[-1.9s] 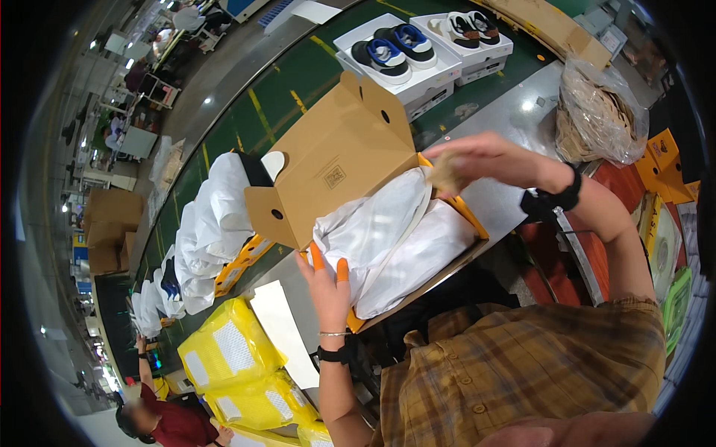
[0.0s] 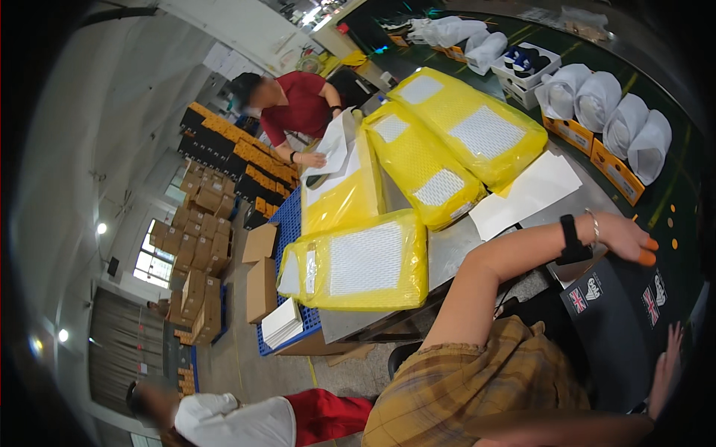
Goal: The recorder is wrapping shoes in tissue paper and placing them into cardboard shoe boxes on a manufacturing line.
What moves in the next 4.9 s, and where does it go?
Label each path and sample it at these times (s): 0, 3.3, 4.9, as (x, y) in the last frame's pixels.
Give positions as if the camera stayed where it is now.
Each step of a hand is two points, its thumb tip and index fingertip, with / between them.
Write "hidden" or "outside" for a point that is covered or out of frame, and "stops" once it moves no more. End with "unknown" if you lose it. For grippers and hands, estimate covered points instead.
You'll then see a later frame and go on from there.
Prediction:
black and orange cardboard shoe box: (618, 330) (644, 286) hidden
left hand: (645, 265)/(651, 247) (625, 227)/(621, 193) (625, 181)/(629, 191)

